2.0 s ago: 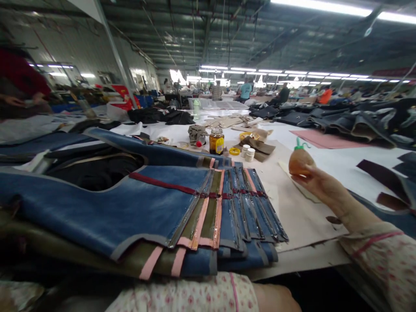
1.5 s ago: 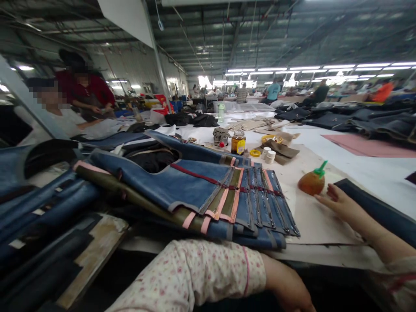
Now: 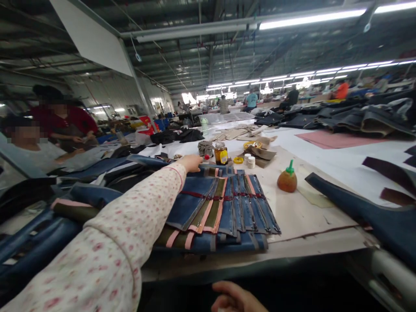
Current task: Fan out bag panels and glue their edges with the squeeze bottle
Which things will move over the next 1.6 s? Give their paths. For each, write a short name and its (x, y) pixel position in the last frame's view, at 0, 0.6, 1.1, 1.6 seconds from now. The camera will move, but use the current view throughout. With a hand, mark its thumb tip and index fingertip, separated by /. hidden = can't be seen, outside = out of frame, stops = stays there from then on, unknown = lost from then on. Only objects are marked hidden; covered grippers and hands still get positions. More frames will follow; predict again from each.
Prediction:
fanned stack of blue and olive bag panels: (195, 204) (191, 208) (192, 204) (184, 202)
left hand: (198, 171)/(201, 165) (190, 166)/(194, 166) (189, 172)/(194, 168) (162, 168)/(171, 160)

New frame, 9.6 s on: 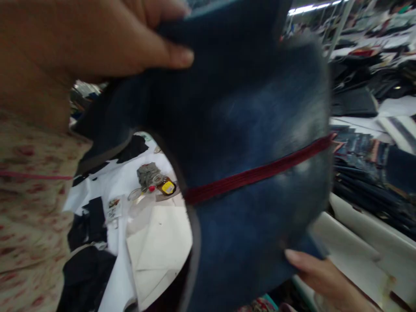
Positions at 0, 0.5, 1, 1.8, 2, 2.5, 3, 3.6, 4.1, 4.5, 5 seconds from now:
glue squeeze bottle with green nozzle: hidden (225, 205) (225, 205) (217, 197) (214, 188) (208, 185) (208, 184) (207, 186) (209, 190) (214, 201) (215, 202)
blue bag panel with red stripe: hidden (176, 248) (186, 244) (183, 242) stops

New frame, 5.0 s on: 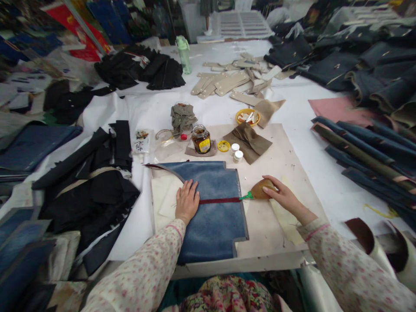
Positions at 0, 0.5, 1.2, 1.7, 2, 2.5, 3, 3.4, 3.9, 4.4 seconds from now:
glue squeeze bottle with green nozzle: (262, 190) (263, 195) (268, 222) (270, 225) (266, 213) (263, 207) (260, 191) (257, 184) (254, 165) (257, 186)
right hand: (264, 188)/(262, 178) (265, 195)/(263, 183) (270, 223)/(265, 209) (272, 228)/(267, 212) (268, 216)/(265, 202) (265, 209)/(263, 196) (262, 196)/(262, 184) (258, 187)/(258, 176) (253, 165)/(256, 157) (257, 182)/(256, 174)

